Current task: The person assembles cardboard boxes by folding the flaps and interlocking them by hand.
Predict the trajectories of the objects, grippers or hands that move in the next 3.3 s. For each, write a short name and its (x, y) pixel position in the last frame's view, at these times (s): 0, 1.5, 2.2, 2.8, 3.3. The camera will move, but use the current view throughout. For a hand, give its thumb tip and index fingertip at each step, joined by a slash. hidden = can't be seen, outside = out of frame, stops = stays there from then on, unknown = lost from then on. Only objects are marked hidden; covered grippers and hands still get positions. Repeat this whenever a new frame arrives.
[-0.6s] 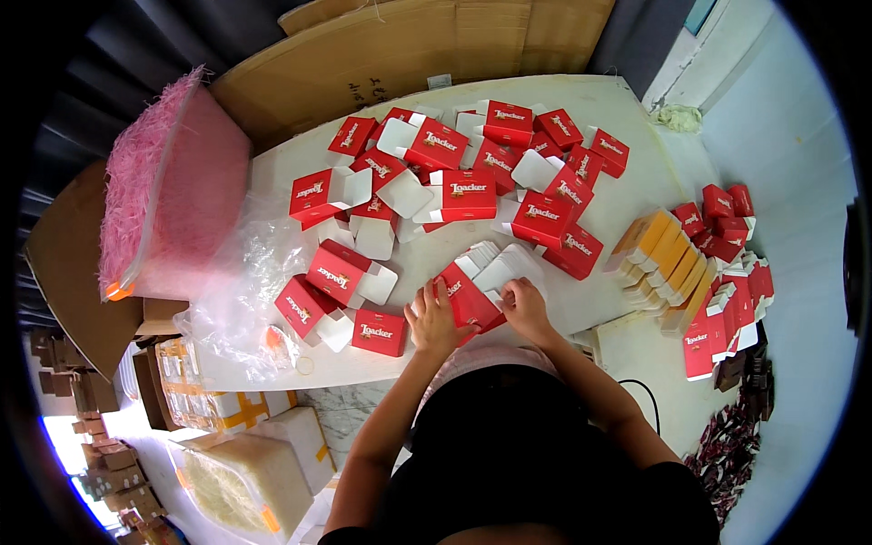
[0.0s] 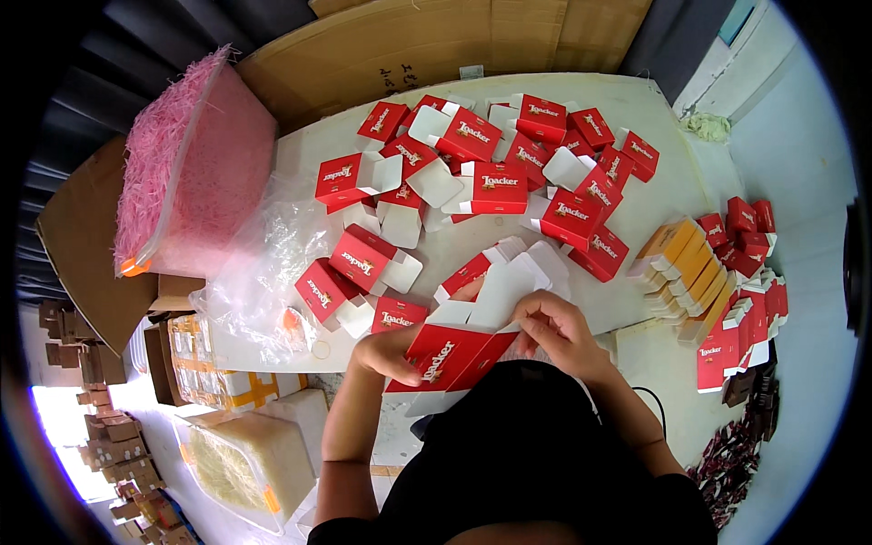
red Loacker cardboard box: (456, 352) (504, 357) (502, 360) (590, 272) (742, 196)
left hand: (419, 380)/(472, 313) (515, 359)/(517, 284) (509, 362)/(515, 297) (445, 278)/(448, 258) (492, 320)/(466, 266)
right hand: (525, 321)/(519, 322) (542, 335)/(514, 290) (535, 342)/(515, 292) (627, 272)/(613, 243) (628, 269)/(625, 262)

